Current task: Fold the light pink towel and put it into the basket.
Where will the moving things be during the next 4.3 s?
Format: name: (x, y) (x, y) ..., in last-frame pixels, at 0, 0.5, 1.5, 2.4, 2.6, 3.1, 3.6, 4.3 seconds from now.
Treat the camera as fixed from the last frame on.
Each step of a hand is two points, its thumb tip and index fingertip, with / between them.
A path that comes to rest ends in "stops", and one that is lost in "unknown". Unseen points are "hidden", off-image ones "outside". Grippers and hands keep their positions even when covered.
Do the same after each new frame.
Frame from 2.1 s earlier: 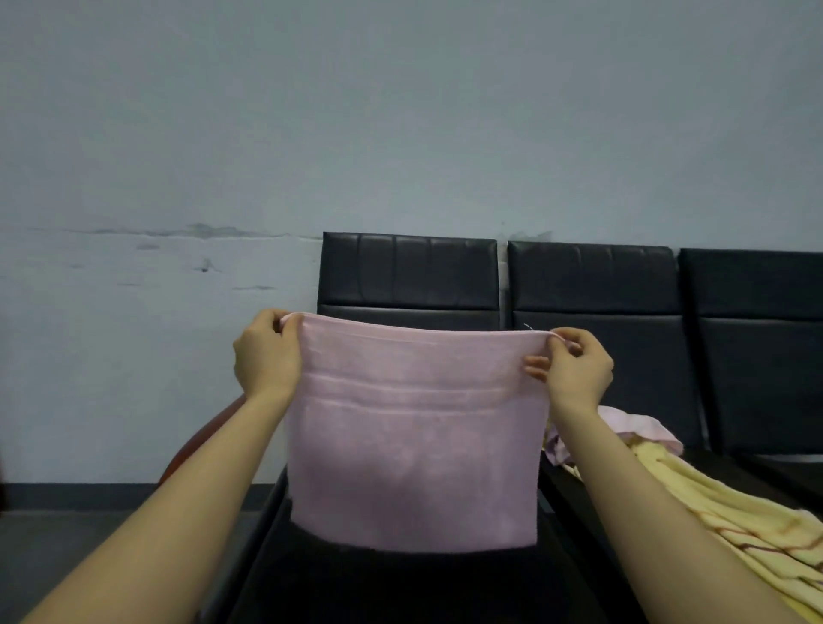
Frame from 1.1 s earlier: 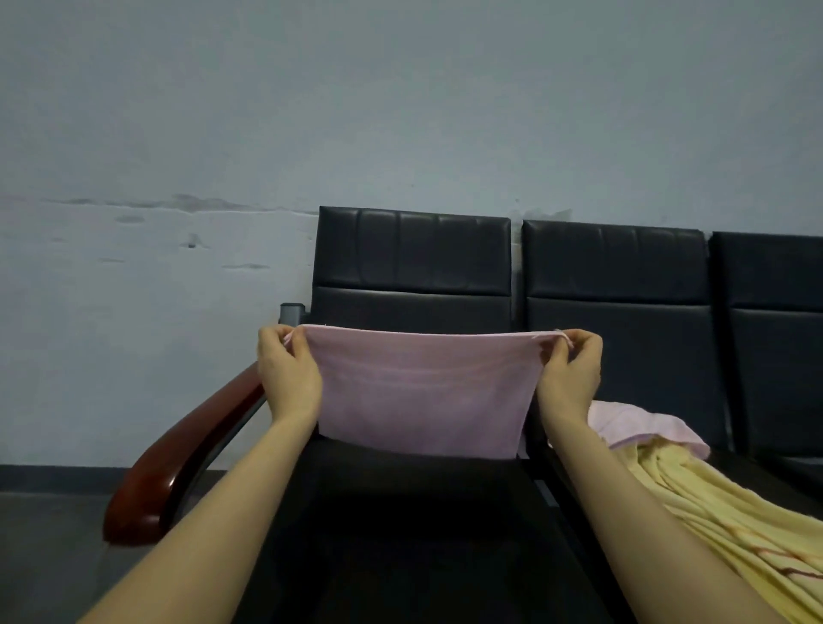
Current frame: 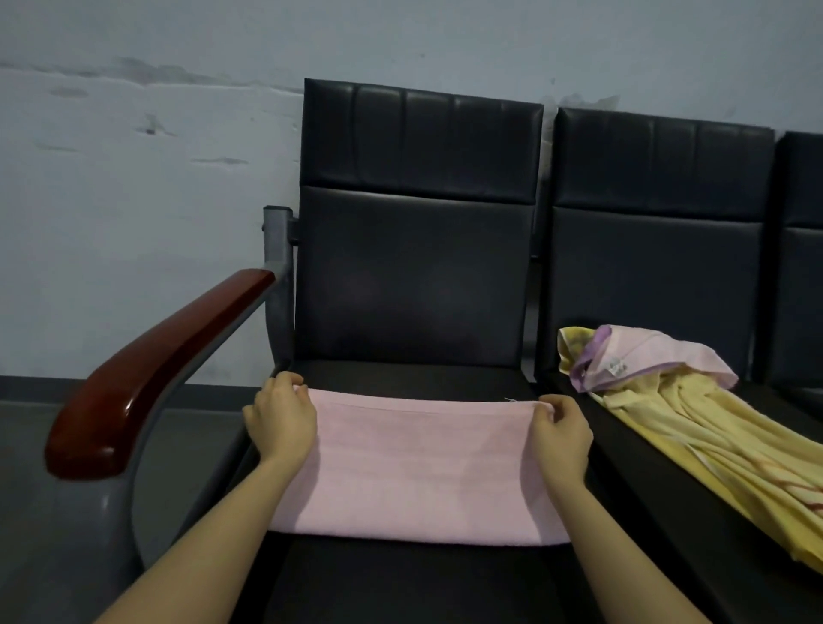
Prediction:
light pink towel: (422, 470) (418, 472) (396, 550) (428, 556) (458, 554) (460, 544) (448, 525) (445, 534)
left hand: (293, 385)/(294, 382) (374, 410)/(371, 393) (285, 504)/(275, 479) (414, 456)/(420, 427) (472, 455)/(476, 426) (427, 475)/(431, 465) (418, 493)/(419, 467) (401, 582)/(392, 546)
right hand: (549, 406)/(542, 398) (473, 427)/(474, 403) (422, 517)/(412, 496) (482, 490)/(476, 473) (514, 503)/(501, 490) (512, 484)/(511, 448) (493, 479)/(487, 454) (485, 577)/(484, 543)

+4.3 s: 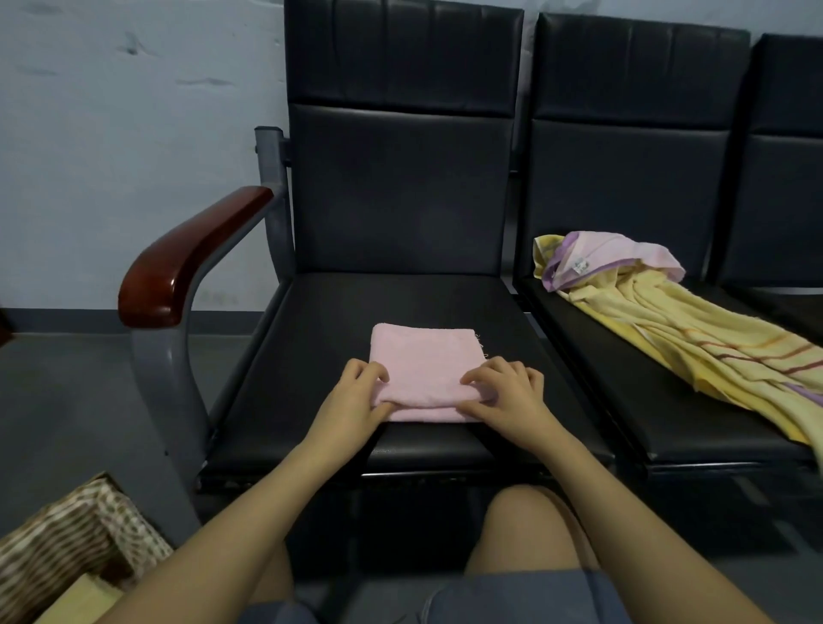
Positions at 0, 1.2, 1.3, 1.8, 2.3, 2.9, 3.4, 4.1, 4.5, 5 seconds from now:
light pink towel: (428, 372) (432, 348) (434, 344) (437, 337) (439, 345) (446, 376) (444, 383) (368, 382) (128, 434) outside
left hand: (395, 403)/(388, 381) (389, 346)/(386, 313) (389, 326)/(379, 296) (399, 297)/(385, 291) (429, 331)/(428, 317) (405, 343)/(407, 340) (403, 358)/(403, 341) (320, 355)/(325, 328) (55, 416)/(63, 386) outside
right hand: (458, 399)/(458, 380) (484, 352)/(483, 350) (481, 334)/(481, 331) (477, 317)/(481, 319) (455, 334)/(452, 316) (488, 349)/(475, 348) (485, 366)/(480, 351) (411, 361)/(400, 351) (197, 393)/(185, 387) outside

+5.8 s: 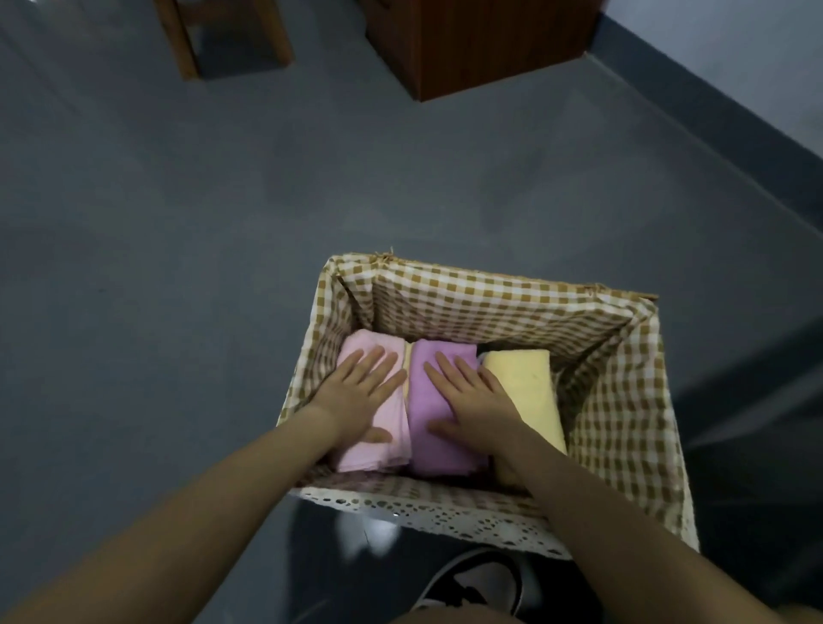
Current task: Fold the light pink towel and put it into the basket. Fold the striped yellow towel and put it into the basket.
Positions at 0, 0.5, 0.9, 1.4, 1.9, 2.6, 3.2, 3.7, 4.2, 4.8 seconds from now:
light pink towel: (373, 401) (379, 425) (379, 425) hidden hidden hidden hidden hidden hidden hidden
left hand: (395, 429)/(403, 363) (429, 351)/(427, 304) outside unknown
right hand: (428, 419)/(429, 356) (466, 375)/(462, 336) outside unknown

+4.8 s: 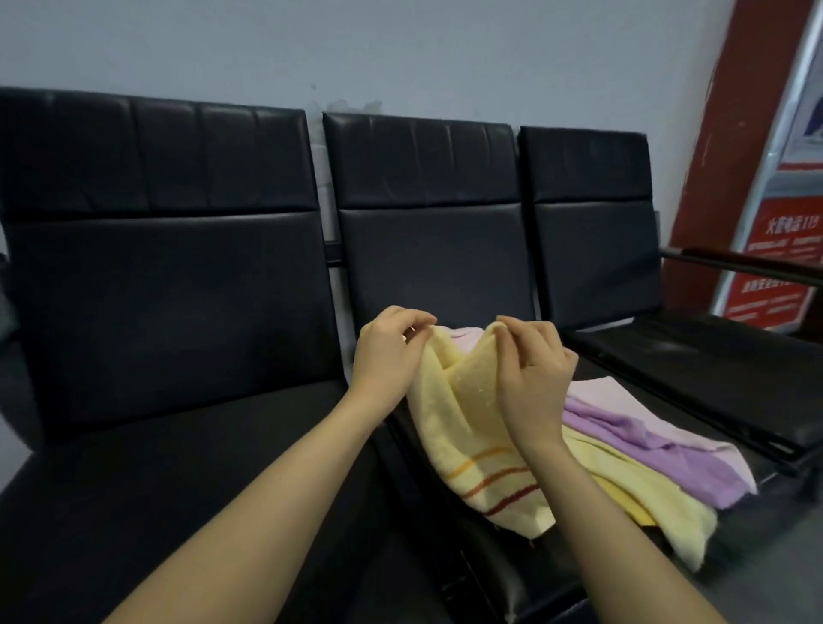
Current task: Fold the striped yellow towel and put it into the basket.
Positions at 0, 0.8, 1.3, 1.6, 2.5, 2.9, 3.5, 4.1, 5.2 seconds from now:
striped yellow towel: (473, 418) outside (258, 584) (187, 585) (105, 599) outside outside outside outside
left hand: (426, 326)/(436, 318) (177, 518)/(180, 492) (235, 538)/(259, 512) (167, 521)/(188, 514) (125, 441)/(143, 427) (195, 468)/(193, 408) (149, 403)/(149, 377) (58, 355)/(46, 300) (72, 480)/(78, 462)
right hand: (503, 330)/(494, 322) (271, 522)/(265, 525) (301, 514)/(309, 478) (238, 512)/(243, 489) (251, 459)/(239, 466) (196, 424)/(189, 412) (173, 458)/(191, 418) (240, 363)/(218, 342) (182, 448)/(178, 434)

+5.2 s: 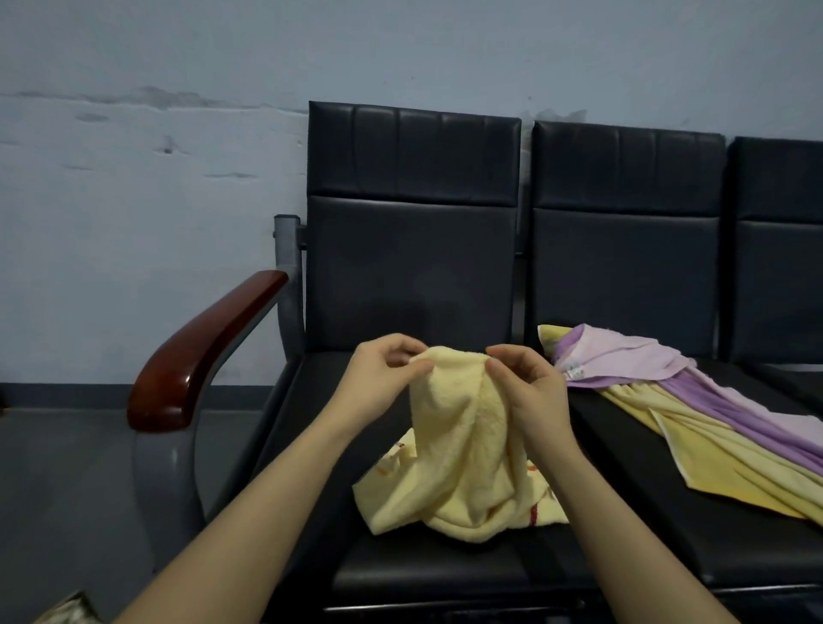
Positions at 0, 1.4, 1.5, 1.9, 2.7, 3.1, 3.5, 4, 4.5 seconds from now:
striped yellow towel: (463, 450) (459, 342) (468, 358) (467, 409) (464, 319) (443, 371) (434, 439) (431, 445) (440, 485)
left hand: (432, 363)/(433, 353) (318, 143)/(296, 121) (314, 169)/(292, 144) (327, 242)/(332, 246) (338, 178)/(339, 180) (329, 297)/(334, 298) (352, 401)/(348, 392) (392, 428)/(384, 407) (406, 436)/(400, 426)
right hand: (488, 361)/(488, 352) (640, 188)/(655, 159) (633, 210)/(645, 182) (613, 275)/(601, 269) (595, 214)/(591, 210) (565, 315)/(565, 311) (521, 415)/(518, 404) (468, 434)/(465, 413) (484, 436)/(478, 429)

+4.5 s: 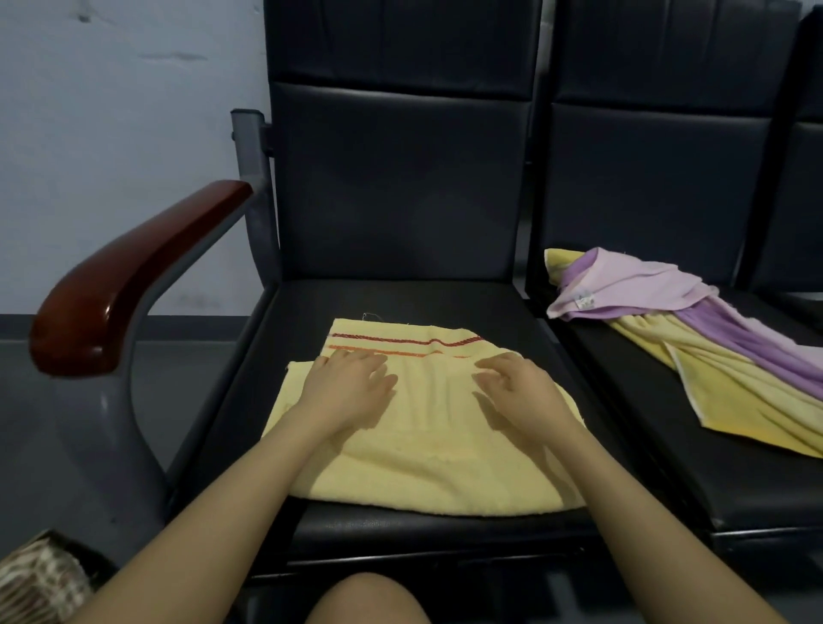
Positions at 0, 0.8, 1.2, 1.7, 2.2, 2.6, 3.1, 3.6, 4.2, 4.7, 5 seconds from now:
striped yellow towel: (431, 425) (442, 433) (439, 431) (421, 430) (420, 422) (431, 407) (444, 393) (440, 397) (439, 390) (434, 394) (430, 396)
left hand: (393, 373)/(387, 362) (460, 347)/(460, 331) (417, 337)/(415, 325) (337, 356)/(341, 350) (321, 351)/(320, 351) (315, 294)/(320, 286) (355, 289)/(355, 283) (350, 306)/(351, 306) (336, 297)/(342, 298) (334, 317)/(343, 320) (344, 310)/(341, 304)
right hand: (481, 373)/(475, 365) (526, 339)/(522, 347) (508, 326)/(499, 323) (508, 350)/(503, 352) (534, 345)/(527, 349) (568, 311)/(560, 306) (543, 314)/(537, 315) (525, 328)/(522, 320) (541, 313)/(532, 311) (531, 323)/(523, 314) (526, 323)/(523, 311)

